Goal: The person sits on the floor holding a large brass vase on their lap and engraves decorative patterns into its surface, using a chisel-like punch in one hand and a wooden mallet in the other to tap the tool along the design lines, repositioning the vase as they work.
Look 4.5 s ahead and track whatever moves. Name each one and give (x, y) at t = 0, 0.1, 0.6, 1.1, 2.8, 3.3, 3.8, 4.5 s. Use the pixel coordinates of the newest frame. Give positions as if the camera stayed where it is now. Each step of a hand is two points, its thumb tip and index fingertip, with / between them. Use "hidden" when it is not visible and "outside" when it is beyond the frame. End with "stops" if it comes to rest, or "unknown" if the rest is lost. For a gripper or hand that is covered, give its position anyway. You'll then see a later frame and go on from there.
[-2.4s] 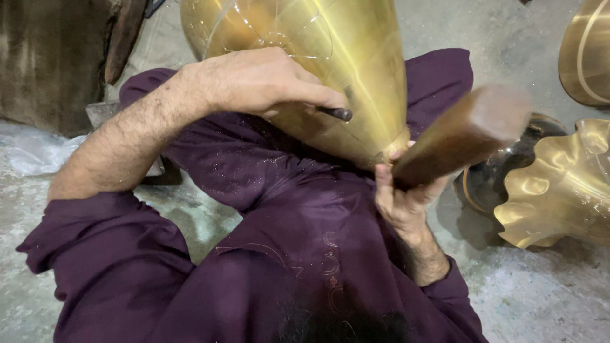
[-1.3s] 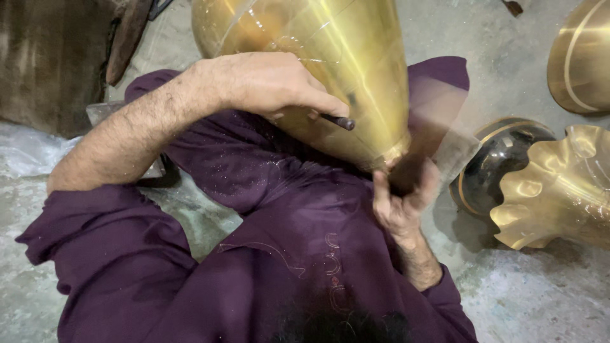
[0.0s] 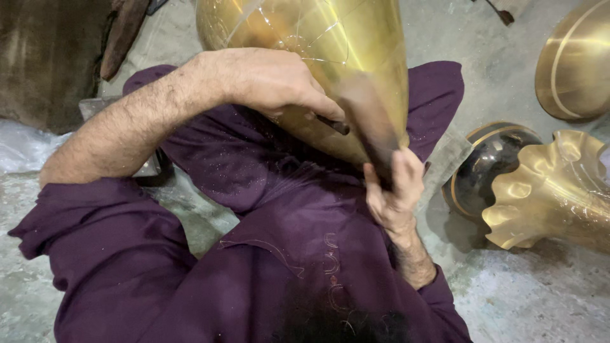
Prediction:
large engraved brass vase: (319, 48) (319, 48) (319, 48) (319, 48) (296, 35) (299, 32) outside (282, 13)
dark metal engraving chisel: (331, 123) (331, 124) (332, 128) (165, 58) hidden hidden hidden outside
flat wooden mallet stick: (372, 129) (421, 151) (361, 125) (477, 91) hidden hidden hidden (499, 64)
left hand: (308, 127)/(326, 118) (308, 126)/(331, 121) (301, 115)/(314, 105) (184, 62)/(157, 44) unknown
right hand: (368, 171)/(403, 162) (368, 170)/(405, 166) (366, 163)/(395, 148) (448, 113)/(467, 102) (375, 177)/(392, 143) (379, 181)/(387, 150) (371, 155)/(393, 133) (446, 110)/(457, 99)

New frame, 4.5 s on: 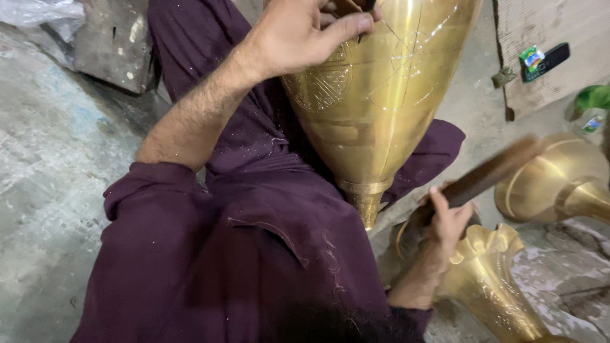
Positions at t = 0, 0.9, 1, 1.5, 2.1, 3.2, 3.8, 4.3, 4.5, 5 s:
dark metal engraving chisel: (363, 13) (391, 20) (392, 24) (390, 29) (385, 23) (375, 28) (373, 28) (369, 16) (370, 19) (358, 20)
flat wooden mallet stick: (484, 175) (575, 61) (518, 49) (495, 23) (558, 10) (563, 36) outside outside outside outside
left hand: (362, 21)/(368, 5) (374, 52)/outside (373, 57)/(394, 5) (380, 52)/(402, 8) (367, 51)/(392, 4) (369, 51)/(383, 5) (361, 49)/(381, 8) (344, 40)/outside (349, 43)/outside (352, 52)/outside
right hand: (433, 188)/(443, 182) (536, 99)/(547, 63) (536, 102)/(550, 74) (528, 83)/(557, 46) (513, 69)/(560, 6) (498, 82)/(530, 50) (479, 51)/outside (453, 15)/outside (456, 7)/outside (455, 3)/outside

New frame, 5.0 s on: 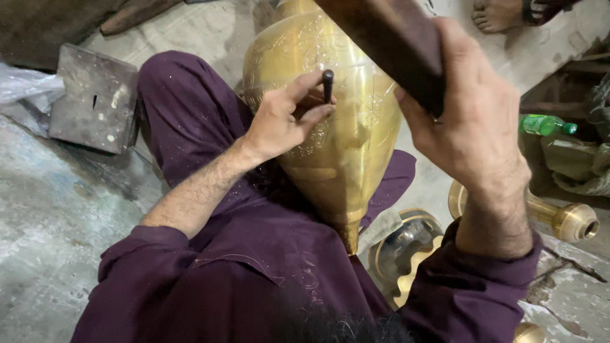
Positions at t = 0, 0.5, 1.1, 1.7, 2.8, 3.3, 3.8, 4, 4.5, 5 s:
dark metal engraving chisel: (328, 89) (322, 93) (304, 101) hidden (376, 112) (373, 127) (369, 132) (373, 129) (378, 121) (375, 123)
flat wooden mallet stick: (396, 46) (352, 75) (334, 79) (343, 119) (428, 134) (415, 139) (430, 155) (438, 157) (469, 150) (475, 162)
left hand: (325, 112)/(327, 74) (325, 107)/(323, 83) (320, 110)/(310, 96) (313, 113)/(298, 101) (354, 126)/(389, 109) (348, 131)/(384, 125) (342, 132)/(375, 132) (347, 129)/(387, 129) (358, 131)/(392, 117) (355, 131)/(384, 117)
right hand: (406, 90)/(425, 31) (406, 90)/(394, 39) (385, 86)/(353, 44) (367, 112)/(349, 72) (388, 188)/(432, 162) (380, 193)/(425, 175) (372, 197)/(417, 185) (379, 200)/(432, 194) (402, 192)/(462, 179) (408, 187)/(466, 176)

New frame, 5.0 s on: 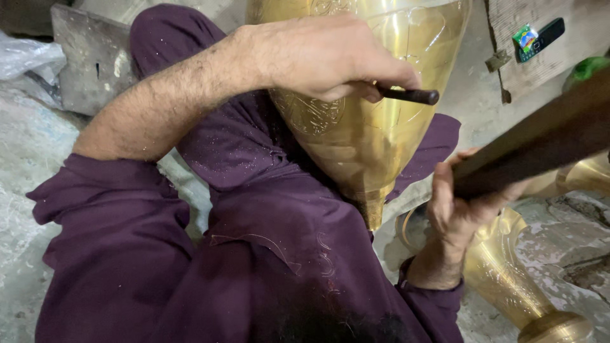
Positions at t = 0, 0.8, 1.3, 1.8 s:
dark metal engraving chisel: (404, 94) (387, 81) (368, 69) (361, 58)
flat wooden mallet stick: (539, 141) (465, 91) (469, 81) (499, 58)
left hand: (378, 103)/(417, 86) (363, 93)/(401, 65) (356, 85)/(372, 54) (355, 83)/(363, 46)
right hand: (444, 165)/(523, 159) (465, 157)/(528, 138) (488, 147)/(535, 102) (499, 115)/(532, 38)

